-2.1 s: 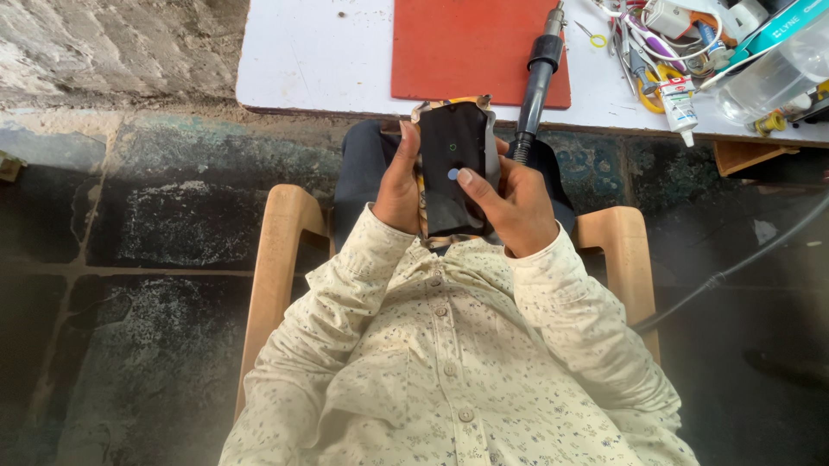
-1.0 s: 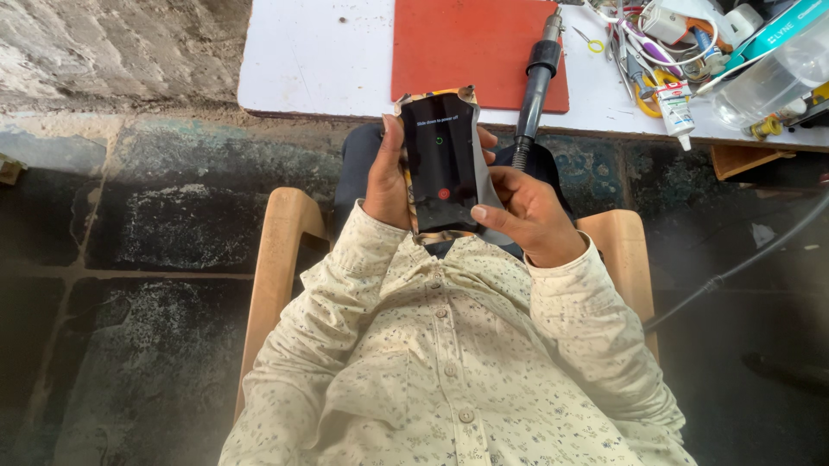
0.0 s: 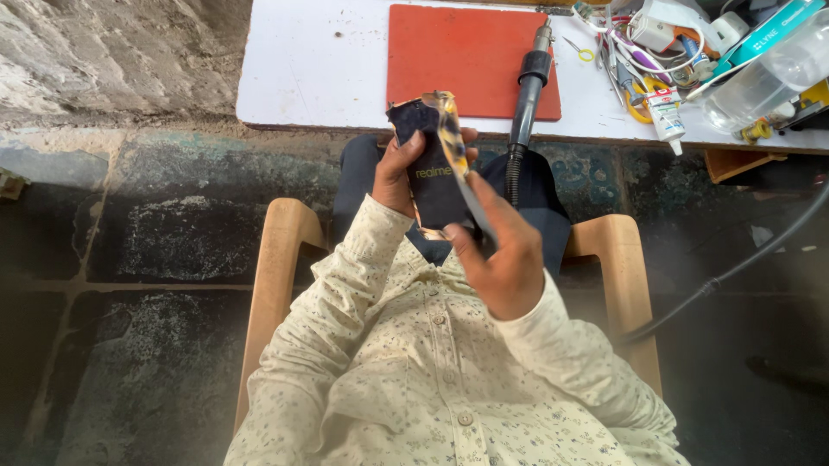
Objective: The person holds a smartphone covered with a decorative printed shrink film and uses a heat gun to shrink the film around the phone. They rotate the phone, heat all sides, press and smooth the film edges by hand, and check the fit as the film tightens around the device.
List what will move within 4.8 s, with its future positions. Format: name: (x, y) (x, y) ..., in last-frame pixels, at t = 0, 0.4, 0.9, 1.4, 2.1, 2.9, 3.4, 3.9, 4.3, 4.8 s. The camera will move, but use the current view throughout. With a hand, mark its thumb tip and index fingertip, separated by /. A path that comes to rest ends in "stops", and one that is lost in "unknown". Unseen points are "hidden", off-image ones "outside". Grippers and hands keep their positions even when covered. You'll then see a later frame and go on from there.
smartphone wrapped in patterned film: (435, 166) (431, 165) (428, 180) (443, 179) (447, 196) (413, 183) (447, 218) (464, 200) stops
left hand: (416, 134)/(445, 117) (408, 129)/(437, 113) (391, 127)/(432, 129) (427, 154)/(440, 154) (426, 186)/(435, 140) (369, 157)/(426, 114) (451, 171)/(492, 159) (418, 163)/(446, 176) (444, 194)/(444, 200) (436, 187)/(441, 198)
right hand: (452, 229)/(472, 176) (444, 242)/(463, 184) (417, 294)/(422, 239) (448, 227)/(454, 204) (466, 218)/(478, 190) (435, 263)/(445, 226) (458, 242)/(466, 194) (479, 216)/(471, 199) (483, 207)/(471, 191) (484, 209)/(470, 192)

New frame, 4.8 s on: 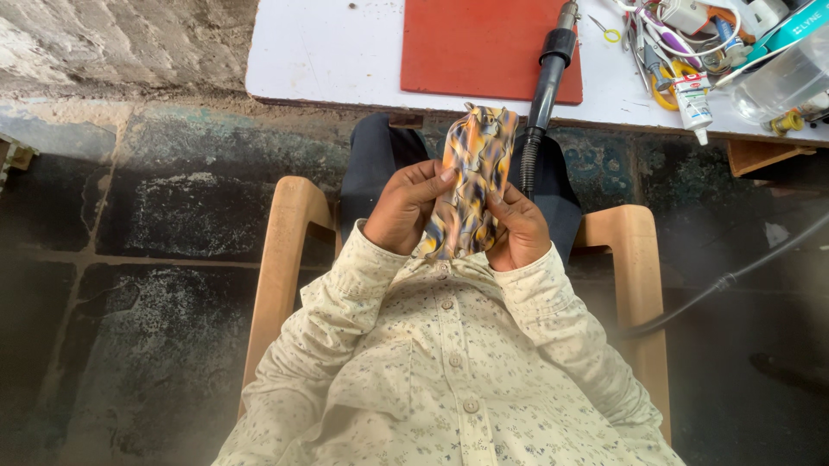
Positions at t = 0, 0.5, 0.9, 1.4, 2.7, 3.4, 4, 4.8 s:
smartphone wrapped in patterned film: (471, 183) (479, 180) (495, 168) (473, 131) (455, 17) (439, 45) (454, 30) (483, 34)
black heat gun with hose: (552, 73) (552, 73) (552, 73) (552, 73) (573, 115) (672, 81) (732, 76) (668, 8)
left hand: (447, 172)/(451, 183) (458, 180)/(463, 183) (464, 169)/(439, 129) (475, 123)/(472, 100) (465, 24)/outside (424, 58)/(443, 13) (459, 44)/outside (476, 66)/(489, 41)
right hand: (495, 195)/(481, 178) (499, 194)/(485, 176) (506, 188)/(507, 170) (489, 187)/(499, 162) (541, 168)/(595, 150) (678, 140)/(694, 116) (744, 145)/(764, 108) (670, 124)/(690, 84)

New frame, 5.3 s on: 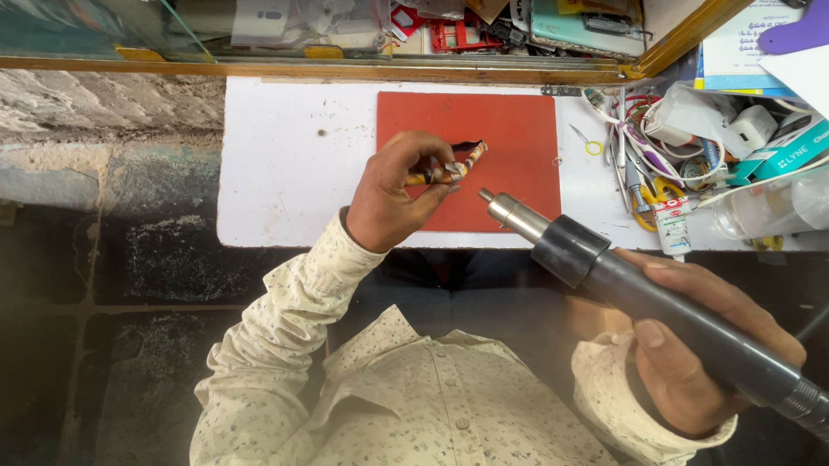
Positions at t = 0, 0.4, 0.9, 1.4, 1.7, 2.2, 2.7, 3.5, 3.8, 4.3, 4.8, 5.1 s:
black heat gun with hose: (628, 286) (637, 282) (626, 282) (626, 269) (631, 263) (545, 195) (509, 210) stops
left hand: (455, 186)/(448, 159) (447, 184)/(462, 159) (448, 180)/(446, 132) (447, 180)/(444, 133) (452, 178)/(445, 127) (449, 175)/(441, 146) (455, 176)/(442, 157) (451, 174)/(446, 156) (456, 162)/(446, 156) (453, 155)/(445, 155) (448, 147)/(440, 154) (448, 146)/(438, 155)
right hand: (646, 322)/(692, 279) (655, 317)/(675, 260) (648, 317)/(664, 260) (646, 305)/(660, 252) (660, 301)/(680, 246) (554, 225)/(557, 199) (467, 294)/(440, 287) (465, 158)/(460, 148) (466, 155)/(468, 141) (469, 151)/(481, 131) stops

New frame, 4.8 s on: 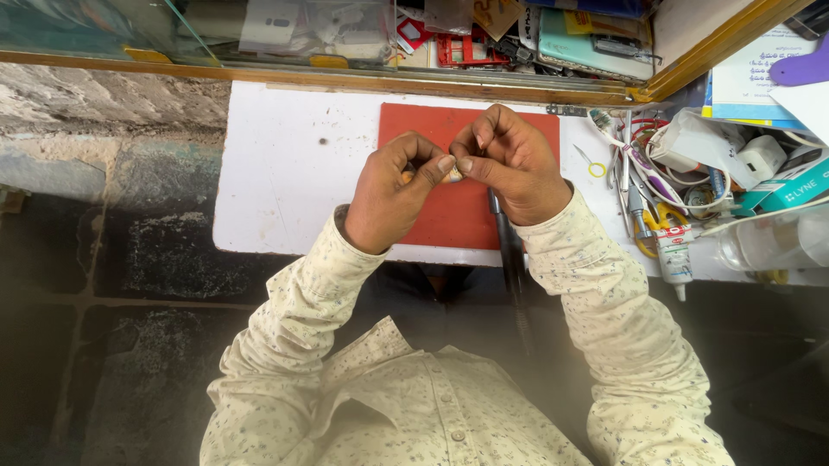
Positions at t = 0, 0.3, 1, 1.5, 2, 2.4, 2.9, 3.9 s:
smartphone wrapped in patterned film: (451, 171) (450, 172) (437, 156) (463, 151) (455, 147) (447, 159) (450, 153) (441, 145)
left hand: (449, 162)/(441, 168) (450, 160)/(439, 169) (454, 153)/(438, 138) (468, 160)/(459, 135) (460, 155)/(450, 138) (451, 166)/(443, 148) (453, 162)/(446, 155) (421, 103)/(421, 100)
right hand: (465, 164)/(488, 143) (464, 165)/(485, 142) (461, 144)/(483, 122) (460, 130)/(462, 114) (468, 155)/(461, 131) (466, 154)/(458, 147) (459, 153)/(454, 149) (456, 130)/(456, 128)

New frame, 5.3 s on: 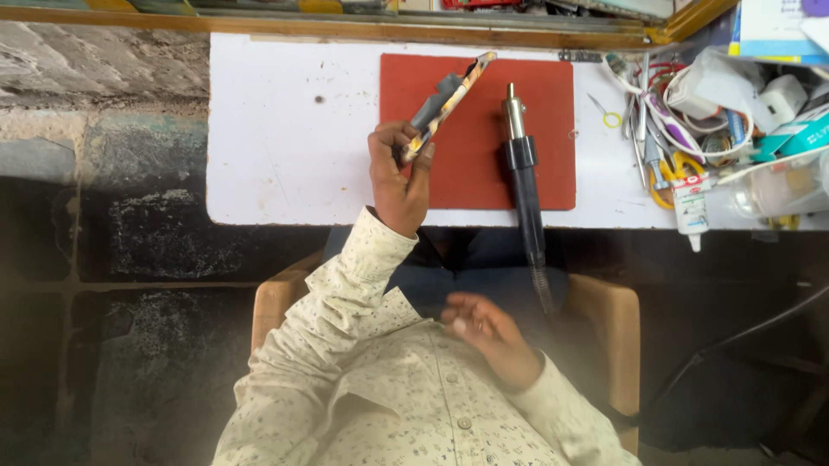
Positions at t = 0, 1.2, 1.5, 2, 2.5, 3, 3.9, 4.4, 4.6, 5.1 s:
smartphone wrapped in patterned film: (447, 107) (453, 104) (465, 85) (456, 100) (456, 99) (452, 99) (461, 147) (461, 135) stops
black heat gun with hose: (525, 181) (582, 188) (473, 150) (562, 241) (531, 236) (531, 239) (506, 129) (571, 186) (576, 199) (611, 219)
left hand: (430, 147)/(410, 145) (439, 158)/(420, 142) (420, 146)/(416, 144) (415, 138)/(419, 142) (414, 137)/(419, 141) (410, 135)/(416, 140) (442, 150)/(438, 142) (456, 206)/(449, 194) (455, 203)/(448, 196) (472, 206)/(455, 180)
right hand: (456, 325)/(448, 301) (588, 226)/(623, 191) (485, 193)/(509, 152) (601, 279)/(629, 228) (558, 268)/(573, 221) (559, 267)/(571, 222) (519, 158)/(538, 126) (583, 231)/(612, 190) (584, 242)/(614, 200) (621, 252)/(652, 217)

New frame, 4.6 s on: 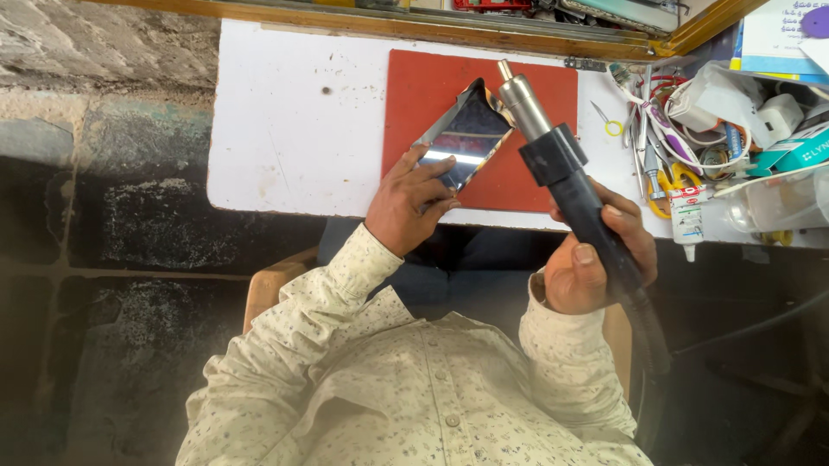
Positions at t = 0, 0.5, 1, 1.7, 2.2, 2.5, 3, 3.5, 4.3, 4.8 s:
smartphone wrapped in patterned film: (464, 137) (466, 136) (481, 120) (475, 91) (456, 100) (452, 139) (451, 131) (447, 129) (452, 138) (443, 128)
black heat gun with hose: (576, 201) (610, 218) (684, 265) (629, 242) (578, 137) (491, 50) (486, 43) (464, 59) (464, 60) (464, 47)
left hand: (455, 204)/(448, 197) (471, 208)/(455, 181) (488, 145)/(472, 64) (487, 127)/(492, 76) (475, 115)/(464, 83) (471, 149)/(462, 121) (452, 142)/(449, 142) (446, 125)/(450, 134) (449, 135)/(448, 137) (447, 158)/(438, 147)
right hand: (582, 245)/(613, 205) (618, 257)/(649, 223) (684, 305)/(730, 276) (635, 286)/(663, 254) (575, 206)/(615, 144) (465, 91)/(502, 46) (457, 90)/(491, 53) (438, 99)/(464, 61) (443, 101)/(470, 61) (444, 98)/(471, 52)

